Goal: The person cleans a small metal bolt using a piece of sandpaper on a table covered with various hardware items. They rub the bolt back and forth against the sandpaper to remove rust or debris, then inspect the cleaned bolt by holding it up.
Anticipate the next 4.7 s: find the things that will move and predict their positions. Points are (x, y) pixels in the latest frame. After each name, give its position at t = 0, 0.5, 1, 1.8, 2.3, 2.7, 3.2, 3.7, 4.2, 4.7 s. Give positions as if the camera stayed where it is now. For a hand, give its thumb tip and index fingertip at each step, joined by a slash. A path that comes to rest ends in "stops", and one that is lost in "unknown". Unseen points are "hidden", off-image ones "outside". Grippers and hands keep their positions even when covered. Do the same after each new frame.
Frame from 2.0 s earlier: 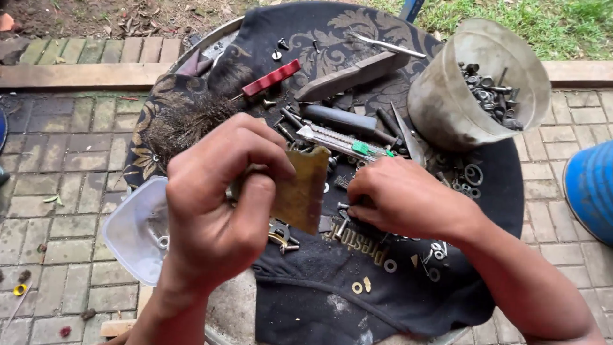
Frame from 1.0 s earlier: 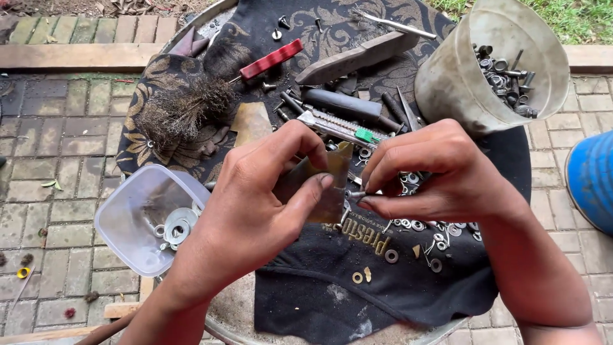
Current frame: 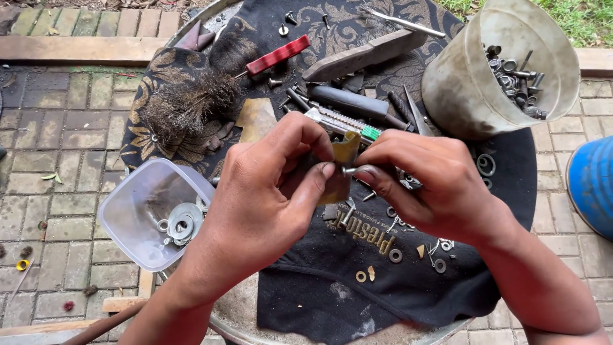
brownish-yellow sandpaper piece: (333, 172) (335, 177) (341, 185) (342, 178) (342, 180) (350, 182) (352, 180) (352, 179) (354, 180) (352, 171)
small metal bolt: (351, 171) (348, 165) (358, 165) (354, 167) (351, 161) (357, 170) (363, 154) (353, 159) (360, 169) (364, 148)
left hand: (326, 168)/(323, 165) (324, 163)/(321, 157) (332, 171)/(331, 167) (332, 165)/(329, 163) (327, 166)/(329, 161) (334, 173)/(336, 172) (336, 170)/(336, 165) (332, 168)/(337, 167) (337, 172)/(344, 169) (334, 162)/(336, 153)
right hand: (361, 176)/(361, 165) (362, 174)/(356, 163) (371, 166)/(378, 168) (371, 179)/(366, 168) (372, 165)/(364, 151) (370, 164)/(390, 170) (365, 163)/(379, 153) (373, 170)/(362, 152) (371, 159)/(391, 180) (384, 155)/(373, 146)

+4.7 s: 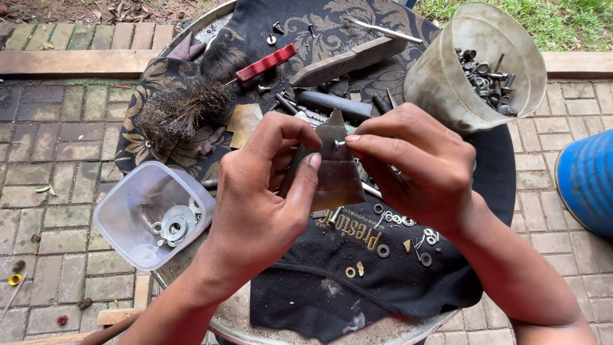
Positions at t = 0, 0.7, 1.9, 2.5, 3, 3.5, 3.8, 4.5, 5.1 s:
small metal bolt: (341, 144) (341, 161) (344, 155) (347, 143) (340, 157) (351, 140) (341, 143) (350, 150) (338, 148)
left hand: (315, 158)/(316, 149) (317, 165)/(321, 158) (317, 160)/(318, 153) (317, 158)/(312, 142) (320, 161)/(326, 157) (324, 162)/(321, 146) (319, 159)/(313, 141) (315, 159)/(322, 146) (310, 157)/(312, 138)
right hand: (359, 149)/(350, 142) (350, 157)/(368, 165) (356, 155)/(366, 158) (367, 150)/(355, 137) (355, 158)/(367, 162) (353, 148)/(365, 136) (368, 155)/(352, 141) (364, 153)/(358, 155) (358, 154)/(349, 140)

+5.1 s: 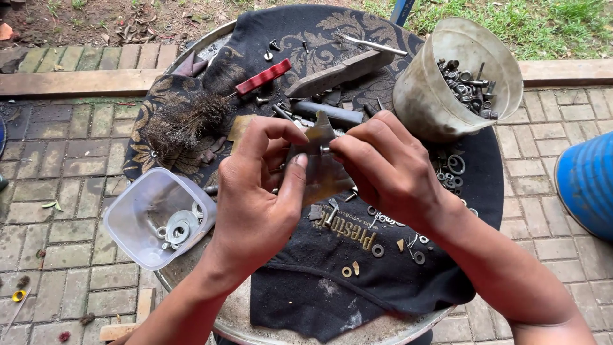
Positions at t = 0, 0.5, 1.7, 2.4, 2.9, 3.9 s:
brownish-yellow sandpaper piece: (320, 161) (320, 159) (325, 159) (323, 160) (304, 144) (279, 141)
small metal bolt: (326, 149) (335, 151) (341, 156) (336, 148) (332, 155) hidden
left hand: (301, 158)/(302, 140) (303, 160)/(306, 142) (311, 164)/(310, 144) (310, 162)/(309, 141) (286, 147)/(298, 146) (267, 134)/(271, 126)
right hand: (343, 153)/(335, 142) (343, 152)/(345, 157) (350, 144)/(359, 169) (351, 155)/(344, 141) (334, 146)/(357, 162) (295, 211)/(290, 204)

